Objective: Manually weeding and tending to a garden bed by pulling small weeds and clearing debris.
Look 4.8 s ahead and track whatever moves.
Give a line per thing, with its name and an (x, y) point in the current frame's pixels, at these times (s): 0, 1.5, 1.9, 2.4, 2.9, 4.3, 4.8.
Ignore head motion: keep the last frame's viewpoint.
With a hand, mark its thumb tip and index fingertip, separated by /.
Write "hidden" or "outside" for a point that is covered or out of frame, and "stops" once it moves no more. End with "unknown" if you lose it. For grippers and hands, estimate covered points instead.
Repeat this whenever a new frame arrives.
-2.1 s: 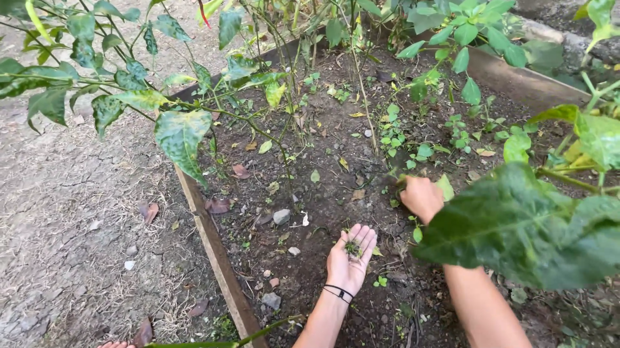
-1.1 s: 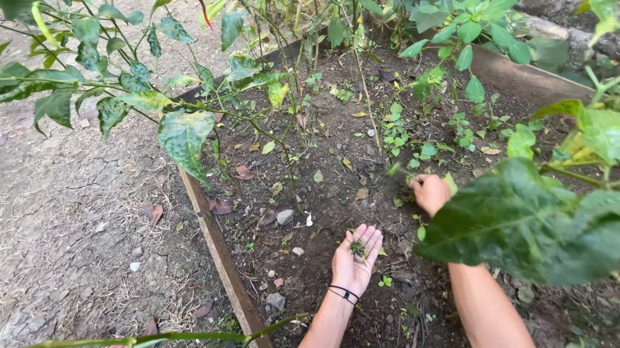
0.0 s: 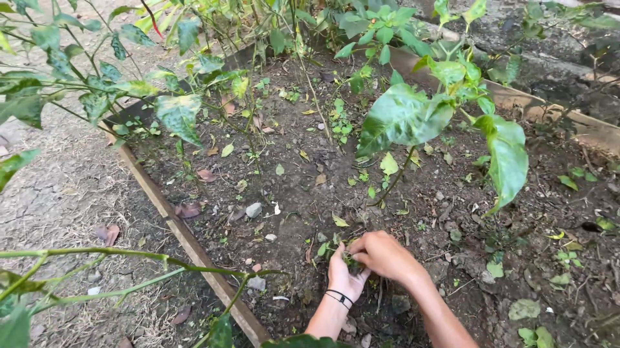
bunch of small green weeds: (349, 260) (350, 255) (355, 247) (346, 247) (353, 255) (321, 242) (333, 235)
left hand: (340, 245)/(356, 244) (336, 233)/(355, 234) (346, 237)/(355, 247) (331, 235)/(351, 249) (344, 243)/(358, 250) (318, 242)/(324, 252) (329, 235)/(343, 246)
right hand: (356, 260)/(350, 251) (354, 248)/(354, 246) (407, 240)/(404, 235) (424, 247)/(430, 249) (360, 266)/(352, 258) (352, 250)/(353, 244) (344, 239)/(348, 244)

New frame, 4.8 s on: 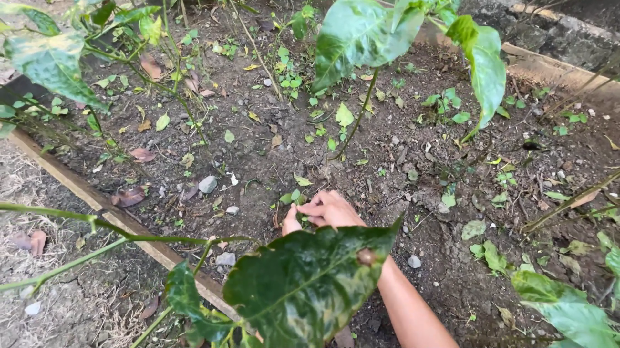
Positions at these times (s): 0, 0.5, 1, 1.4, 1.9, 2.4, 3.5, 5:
bunch of small green weeds: (296, 205) hidden hidden hidden hidden hidden (322, 224) (326, 228)
left hand: (293, 206)/(308, 214) (299, 205)/(314, 214) (280, 206)/(295, 215) (286, 226)/(299, 233) (336, 208)/(342, 213) (336, 216)/(337, 219) (316, 221)/(326, 226) (320, 224)/(328, 230)
right hand: (307, 208)/(312, 213) (358, 204)/(363, 216) (363, 217)/(370, 225) (322, 214)/(328, 220) (367, 197)/(367, 192) (397, 166)/(403, 150) (367, 151)/(370, 151) (360, 131)/(361, 133)

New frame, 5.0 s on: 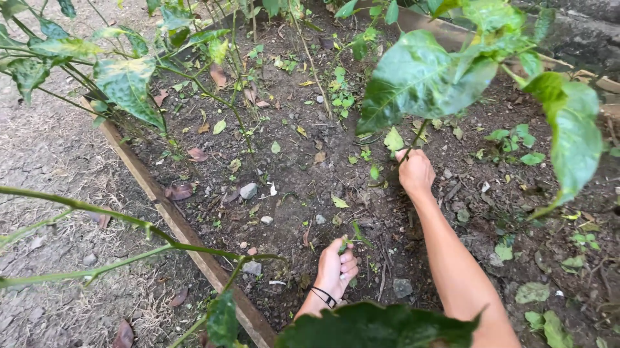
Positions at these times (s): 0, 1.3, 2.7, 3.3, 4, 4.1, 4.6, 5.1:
bunch of small green weeds: (346, 244) (344, 220) (350, 258) (359, 257) (357, 265) (357, 268) (365, 255) (375, 266)
left hand: (341, 239)/(348, 246) (339, 239)/(339, 229) (347, 238)/(364, 246) (355, 249)/(352, 262) (356, 247)/(370, 254) (358, 247)/(368, 258) (360, 247)/(354, 262) (371, 251)/(366, 274)
right hand: (399, 154)/(400, 156) (346, 244)/(353, 248) (402, 217)/(402, 217) (420, 212)/(422, 207) (375, 250)/(372, 248) (374, 260)/(369, 256) (464, 267)/(472, 277) (549, 276)/(549, 277)

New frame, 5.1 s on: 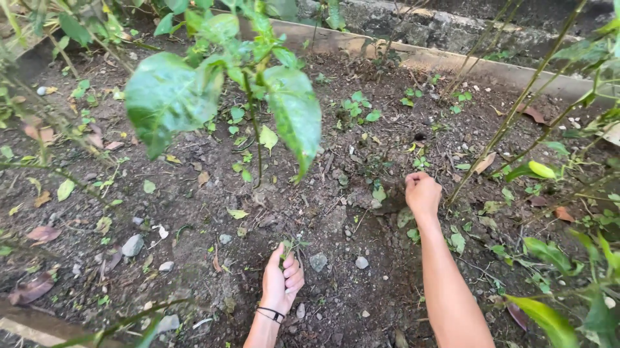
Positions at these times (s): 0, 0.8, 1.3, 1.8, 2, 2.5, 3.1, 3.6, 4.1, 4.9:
bunch of small green weeds: (288, 253) (313, 254) (308, 261) (312, 264) (307, 266) (297, 270) (300, 268) hidden hidden (203, 236)
small light green weed sprig: (420, 162) (448, 181) (472, 188) (414, 221) (338, 251) hidden hidden hidden hidden hidden
left hand: (279, 244)/(284, 265) (309, 249)/(311, 267) (306, 244)/(310, 258) (305, 249)/(320, 249) (301, 251)/(319, 248) (291, 255)/(306, 256) (293, 241)/(308, 254) (276, 254)/(287, 263) (254, 293)/(256, 313) (202, 235)/(205, 248)
right hand: (408, 179)/(409, 179) (426, 183)/(431, 183) (434, 180)/(436, 180) (389, 205)/(392, 205) (345, 229)/(348, 227) (302, 278)/(299, 267) (303, 264)/(301, 260) (277, 251)/(283, 249) (268, 265)/(264, 260) (225, 228)/(228, 223)

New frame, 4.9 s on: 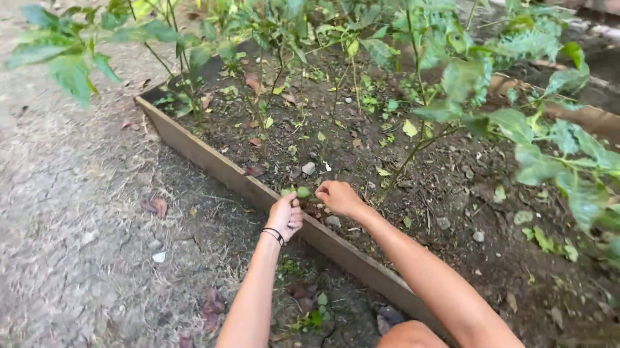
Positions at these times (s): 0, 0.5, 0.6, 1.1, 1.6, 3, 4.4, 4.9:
bunch of small green weeds: (294, 194) (284, 187) (286, 186) (293, 182) (310, 166) (312, 166) (251, 160) (227, 143)
left hand: (294, 193)/(293, 204) (282, 187)/(284, 195) (285, 187)/(287, 195) (292, 182)/(301, 189) (308, 161)/(318, 174) (307, 164)/(314, 170) (248, 156)/(245, 165) (223, 142)/(222, 151)
right hand: (318, 194)/(319, 192) (326, 194)/(327, 192) (325, 195)/(324, 193) (314, 196)/(316, 194) (328, 175)/(332, 178) (334, 160)/(334, 150) (231, 151)/(226, 139) (225, 158)/(228, 154)

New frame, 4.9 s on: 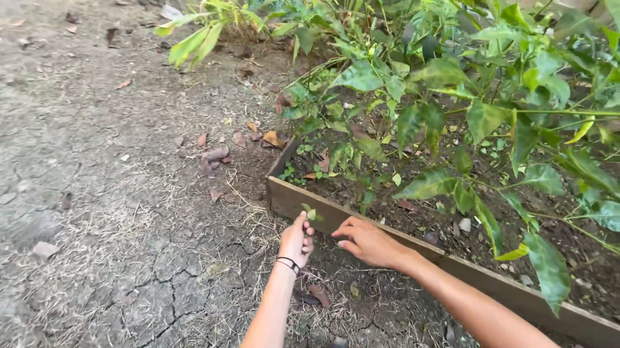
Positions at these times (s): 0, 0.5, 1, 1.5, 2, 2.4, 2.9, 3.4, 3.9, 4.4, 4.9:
bunch of small green weeds: (309, 215) (294, 204) (283, 174) (285, 157) (303, 141) (305, 150) (305, 154) (297, 152) (298, 152) (298, 155) (303, 157)
broad-leaved weed seedling: (321, 173) (321, 173) (321, 173) (321, 173) (321, 173) (321, 173) (321, 173) (321, 173) (321, 167) (328, 156) (310, 144)
left hand: (302, 213)/(305, 226) (285, 200)/(297, 209) (279, 170)/(287, 181) (285, 149)/(289, 158) (305, 129)/(307, 138) (305, 143)/(312, 143) (303, 152)/(312, 157) (304, 140)/(296, 148) (299, 142)/(306, 151) (301, 141)/(308, 150) (307, 143)/(313, 157)
right hand: (340, 245)/(335, 235) (316, 193)/(321, 185) (301, 196)/(308, 194) (295, 181)/(299, 177) (305, 170)/(307, 169) (302, 125)/(306, 122) (291, 142)/(291, 136) (334, 158)/(338, 156) (320, 173)/(324, 170) (327, 162)/(332, 165) (304, 148)/(308, 153)

